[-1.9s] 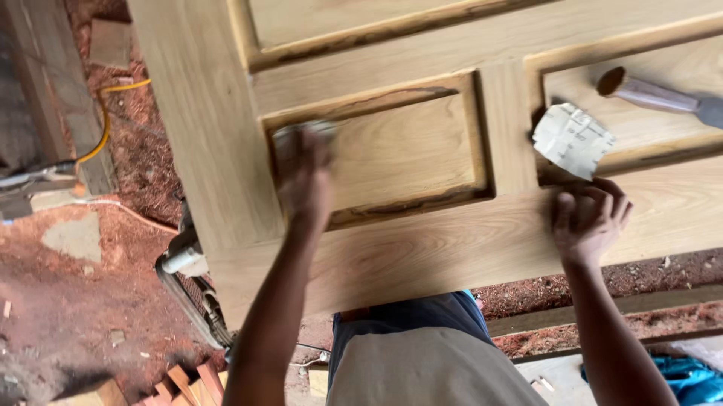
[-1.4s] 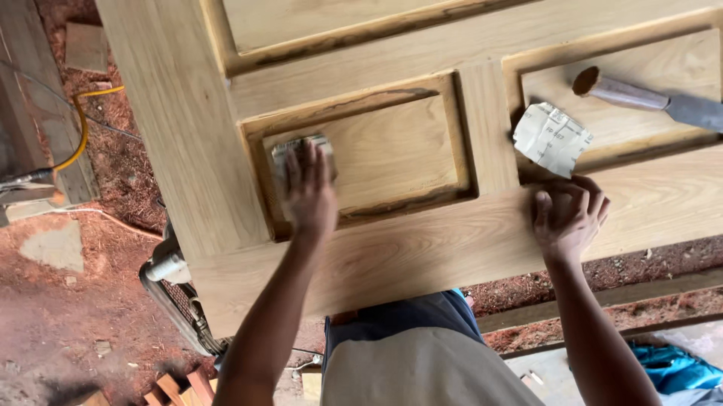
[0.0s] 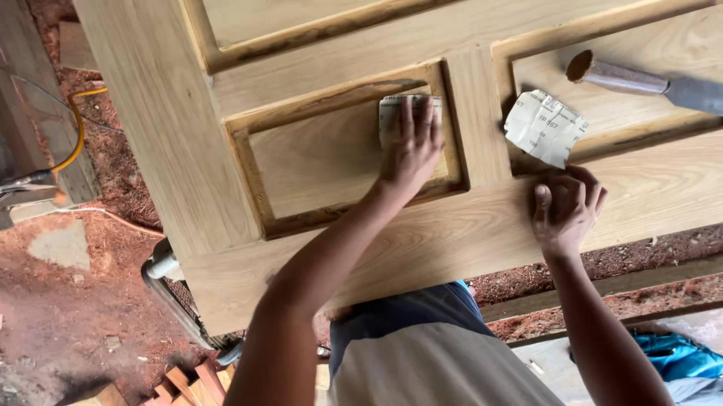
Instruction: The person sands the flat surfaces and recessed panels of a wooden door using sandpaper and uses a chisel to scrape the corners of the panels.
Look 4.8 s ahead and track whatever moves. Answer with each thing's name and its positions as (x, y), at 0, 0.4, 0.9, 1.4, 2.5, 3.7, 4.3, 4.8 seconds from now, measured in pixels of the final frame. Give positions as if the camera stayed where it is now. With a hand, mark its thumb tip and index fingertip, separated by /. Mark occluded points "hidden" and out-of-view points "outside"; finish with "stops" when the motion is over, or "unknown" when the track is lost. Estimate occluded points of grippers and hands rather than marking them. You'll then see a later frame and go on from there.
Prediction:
folded sandpaper piece with dark grit and white back: (409, 115) (415, 120) (365, 152) (395, 154) (389, 179) (432, 135) (471, 188) (524, 211)
left hand: (426, 131)/(430, 109) (433, 146)/(443, 125) (386, 166)/(404, 157) (410, 181)/(426, 169) (279, 198)/(275, 197) (205, 170)/(187, 154) (233, 183)/(221, 165) (276, 227)/(272, 235)
right hand: (544, 183)/(554, 178) (544, 182)/(557, 176) (541, 184)/(553, 179) (537, 182)/(556, 174) (385, 184)/(388, 188) (396, 167)/(381, 148) (472, 180)/(480, 167) (539, 195)/(539, 191)

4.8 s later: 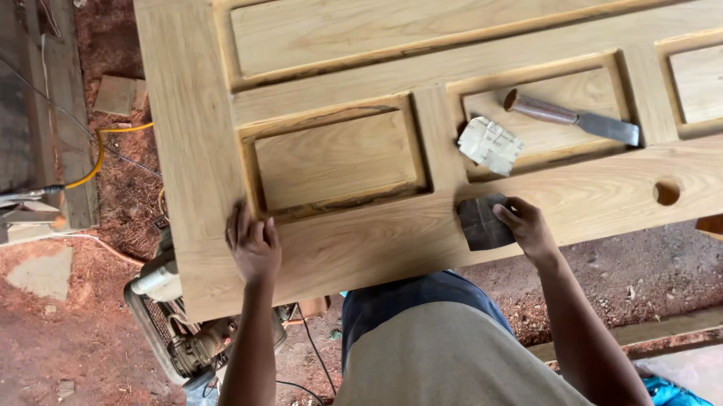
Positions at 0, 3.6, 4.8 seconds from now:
folded sandpaper piece with dark grit and white back: (485, 222) (507, 144) (507, 144)
creased sandpaper piece with white printed back: (489, 144) (496, 154) (401, 188)
left hand: (269, 216)/(264, 226) (569, 99)/(503, 117) (417, 220)/(408, 194)
right hand: (493, 204)/(494, 204) outside (533, 82)/(532, 83)

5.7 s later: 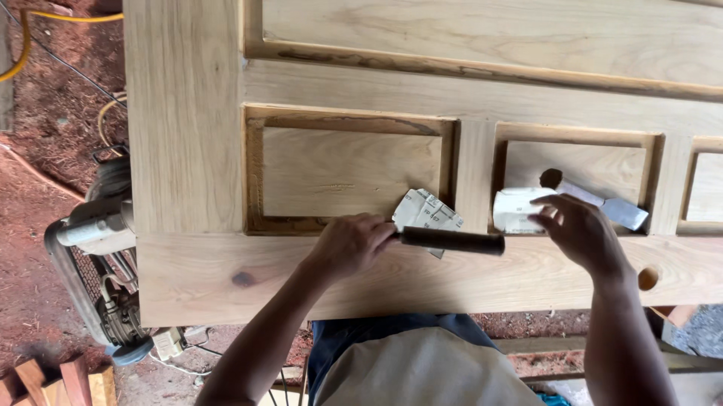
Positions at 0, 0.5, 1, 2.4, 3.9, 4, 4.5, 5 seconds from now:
narrow chisel with dark wooden handle: (435, 239) (501, 212) (488, 193) (510, 182) (514, 175) (518, 180) (601, 199) (691, 192)
left hand: (395, 238)/(386, 235) (450, 163)/(447, 140) (456, 154)/(466, 131) (449, 161)/(464, 127) (447, 160)/(462, 125) (446, 164)/(462, 126) (474, 143)/(473, 127) (549, 186)/(551, 174)
right hand: (531, 215)/(531, 205) (496, 209)/(492, 186) (490, 184)/(477, 165) (501, 178)/(490, 157) (505, 166)/(492, 149) (506, 172)/(491, 154) (594, 208)/(598, 190) (676, 205)/(699, 194)

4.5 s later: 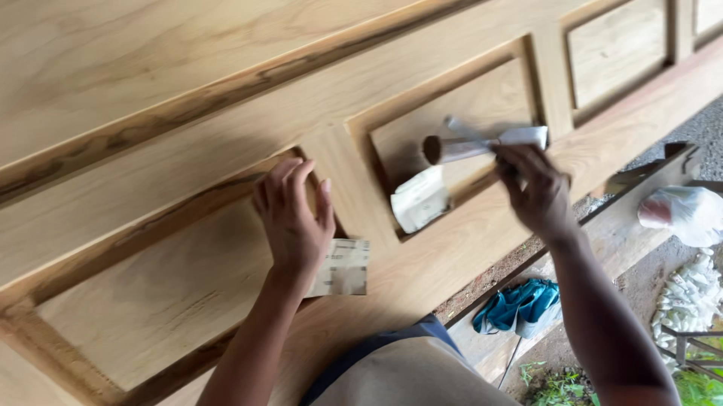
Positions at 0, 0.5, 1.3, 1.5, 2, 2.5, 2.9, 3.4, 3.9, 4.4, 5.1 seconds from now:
wide-blade chisel: (483, 144) (491, 140) (425, 188) (404, 191) (397, 186) (398, 183) (401, 167) (397, 190) (401, 181) (399, 187) (393, 170)
narrow chisel with dark wooden handle: (497, 156) (579, 75) (586, 96) stops
left hand: (326, 181)/(313, 163) (441, 152)/(437, 137) (360, 211)/(343, 189) (336, 191)/(316, 164) (337, 190)/(317, 156) (338, 190)/(316, 154) (334, 190)/(312, 156) (335, 192)/(315, 155) (335, 194)/(314, 159) (337, 193)/(317, 155) (338, 194)/(308, 163)
right hand: (494, 166)/(489, 147) (570, 93)/(587, 73) (426, 212)/(412, 155) (404, 214)/(386, 156) (397, 208)/(377, 151) (396, 203)/(376, 149) (404, 193)/(374, 144) (394, 213)/(374, 156) (399, 211)/(369, 159) (396, 207)/(369, 153) (403, 204)/(360, 158)

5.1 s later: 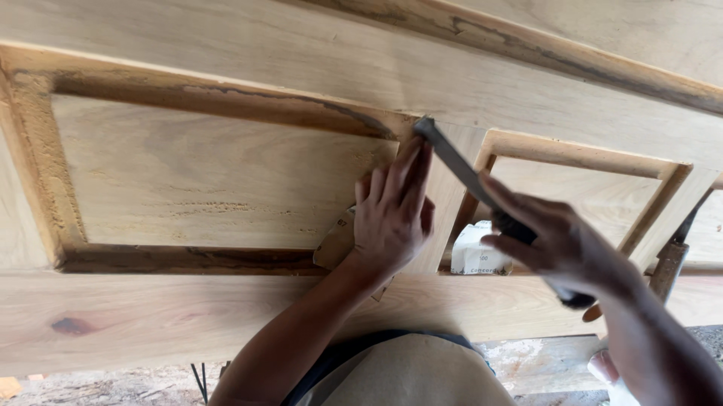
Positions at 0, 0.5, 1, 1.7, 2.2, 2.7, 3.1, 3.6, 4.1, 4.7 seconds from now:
wide-blade chisel: (497, 211) (479, 229) (478, 241) (506, 262) (417, 255) (360, 94) (254, 89) (158, 7) outside outside
left hand: (419, 192)/(425, 145) (421, 197)/(436, 145) (395, 188)/(410, 169) (441, 223)/(433, 198) (351, 240)/(347, 250) outside outside outside outside outside
right hand: (484, 250)/(488, 180) (464, 250)/(490, 177) (464, 271)/(465, 207) (504, 278)/(496, 265) (421, 293)/(419, 260) (361, 124)/(343, 72) (257, 118)/(267, 125) (134, 12)/(199, 30) outside/(179, 23) outside

